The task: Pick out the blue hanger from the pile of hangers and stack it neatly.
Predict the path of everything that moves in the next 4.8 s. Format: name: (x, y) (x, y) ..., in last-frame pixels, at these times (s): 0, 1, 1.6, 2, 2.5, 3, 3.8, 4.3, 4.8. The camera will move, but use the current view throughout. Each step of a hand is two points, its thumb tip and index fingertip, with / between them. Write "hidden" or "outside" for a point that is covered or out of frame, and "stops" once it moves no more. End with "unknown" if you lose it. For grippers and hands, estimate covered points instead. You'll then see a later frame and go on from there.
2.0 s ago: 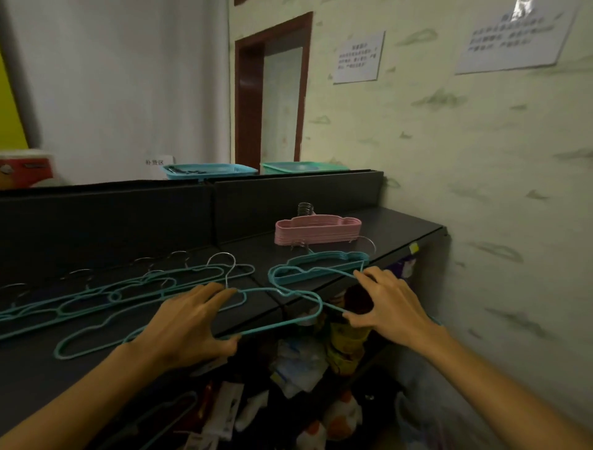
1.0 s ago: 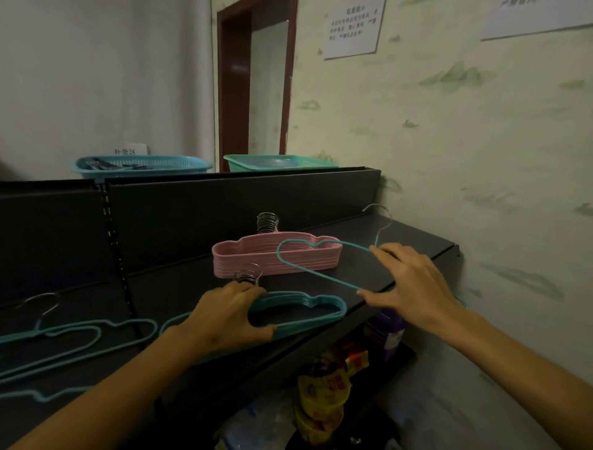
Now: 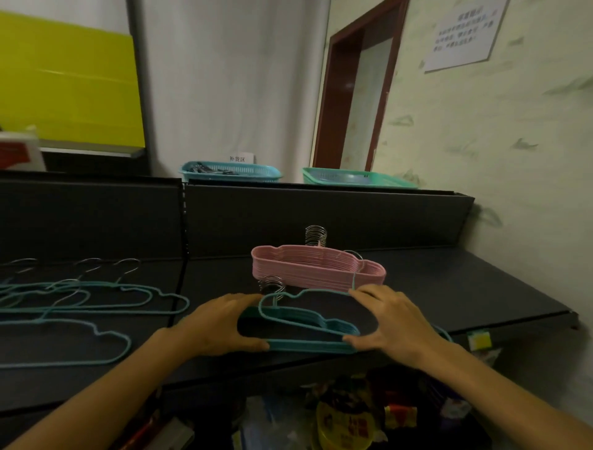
teal hanger: (350, 316) (266, 322) hidden hidden hidden hidden hidden hidden hidden
left hand: (273, 347)/(271, 293) (237, 344)/(238, 303) (231, 349)/(237, 309) (238, 345)/(236, 309) (231, 347)/(237, 309) (224, 349)/(238, 311) (234, 351)/(242, 304) (94, 369)/(114, 318) outside
right hand: (339, 334)/(343, 279) (282, 347)/(282, 305) (310, 350)/(313, 318) (307, 349)/(316, 316) (310, 352)/(316, 316) (318, 353)/(316, 316) (318, 357)/(308, 314) (205, 329)/(209, 277) outside/(31, 311)

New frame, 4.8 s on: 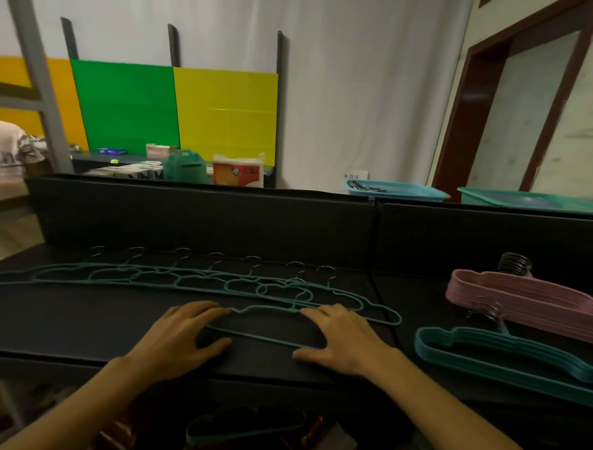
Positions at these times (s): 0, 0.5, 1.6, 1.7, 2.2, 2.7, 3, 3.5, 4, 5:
teal hanger: (283, 326) (304, 322) (443, 318) (449, 319) (533, 315) outside outside outside (521, 354) hidden
teal hanger: (326, 302) (326, 302) (318, 297) (319, 294) (387, 303) (501, 346) (499, 350) (503, 353) hidden hidden
left hand: (229, 339)/(232, 305) (240, 302)/(252, 279) (335, 312)/(336, 279) (333, 308)/(336, 273) (415, 325)/(410, 280) (553, 373)/(524, 319) (553, 375)/(532, 320) (565, 384)/(524, 323) (530, 383)/(488, 310) (490, 373)/(465, 331)
right hand: (292, 350)/(300, 302) (292, 334)/(297, 284) (420, 329)/(424, 280) (425, 331)/(431, 281) (527, 332)/(536, 291) outside outside outside (546, 378)/(525, 321) (588, 404)/(573, 369)

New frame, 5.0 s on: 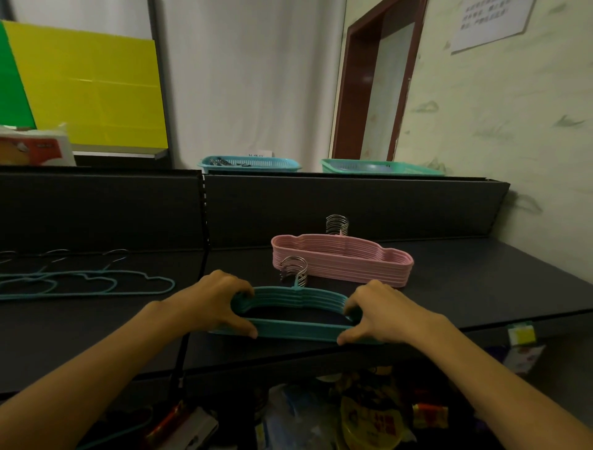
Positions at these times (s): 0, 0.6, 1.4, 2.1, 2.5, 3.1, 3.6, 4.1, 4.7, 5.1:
teal hanger: hidden hidden hidden hidden hidden (108, 284) (108, 284) (118, 286) (125, 279) (125, 284)
teal hanger: hidden hidden hidden hidden hidden (26, 289) (26, 289) (16, 287) (16, 288) (6, 291)
left hand: (258, 331)/(257, 294) (259, 334)/(255, 302) (255, 335)/(256, 303) (254, 333)/(257, 302) (206, 309)/(213, 277) outside (2, 293)/(27, 261) (7, 296)/(39, 259) (20, 296)/(31, 266) (9, 307)/(11, 279)
right hand: (334, 340)/(341, 311) (333, 340)/(335, 303) (329, 342)/(337, 306) (327, 344)/(332, 306) (260, 304)/(267, 268) (72, 296)/(97, 260) (29, 292)/(90, 262) (33, 294)/(96, 264) (52, 288)/(103, 258) (48, 298)/(100, 262)

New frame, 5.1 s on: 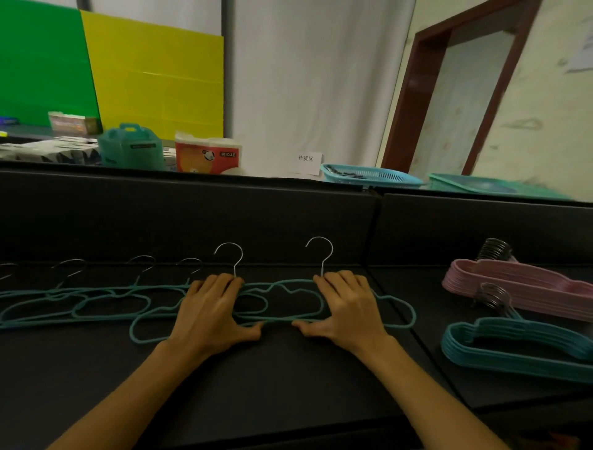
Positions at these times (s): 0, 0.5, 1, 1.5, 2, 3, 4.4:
teal hanger: (323, 302) (446, 292) outside outside outside (540, 345) hidden
teal hanger: (230, 305) (316, 307) (467, 326) (532, 340) (539, 336) hidden hidden
left hand: (263, 327)/(234, 294) (363, 331)/(322, 293) (533, 356)/(475, 294) outside/(539, 310) outside/(545, 308) (560, 375)/(492, 307) (514, 360)/(490, 321)
right hand: (295, 319)/(319, 282) (433, 310)/(448, 270) outside outside outside (589, 373)/(535, 318) outside/(574, 329)

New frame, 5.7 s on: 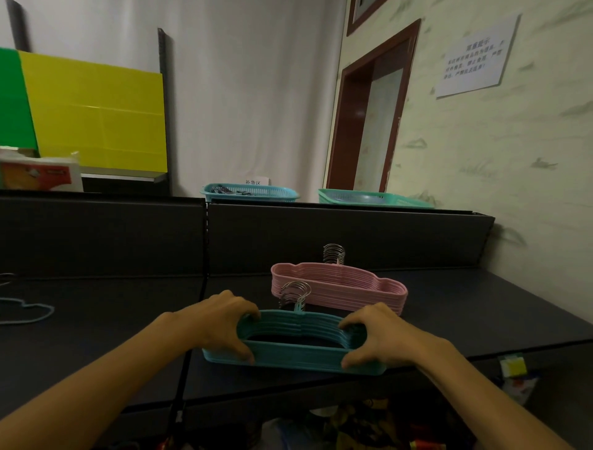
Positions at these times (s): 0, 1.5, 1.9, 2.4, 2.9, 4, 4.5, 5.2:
left hand: (258, 357)/(264, 313) (230, 365)/(260, 323) (224, 359)/(261, 318) (218, 355)/(234, 339) (214, 360)/(198, 347) (216, 362)/(202, 350) (233, 357)/(244, 336) (238, 361)/(260, 326)
right hand: (337, 361)/(334, 315) (349, 380)/(333, 337) (352, 374)/(334, 334) (365, 375)/(352, 347) (368, 374)/(373, 364) (371, 383)/(388, 366) (348, 372)/(345, 343) (343, 371)/(334, 333)

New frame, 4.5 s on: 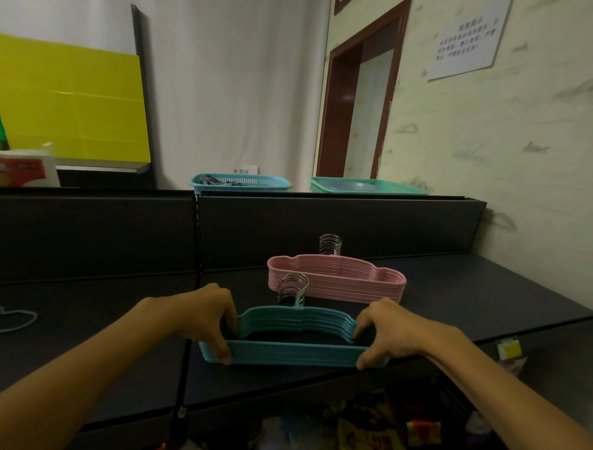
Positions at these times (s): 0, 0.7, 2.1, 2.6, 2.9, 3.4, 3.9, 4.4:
stack of teal hangers: (295, 338) (296, 339) (293, 335) (315, 327) (315, 327) (315, 327) hidden hidden
left hand: (234, 357)/(244, 334) (239, 361)/(259, 323) (244, 365)/(262, 325) (160, 345)/(168, 292) outside outside outside outside
right hand: (352, 366)/(347, 336) (347, 365)/(335, 326) (350, 372)/(333, 329) (228, 339)/(234, 283) (77, 362)/(103, 302) outside outside outside

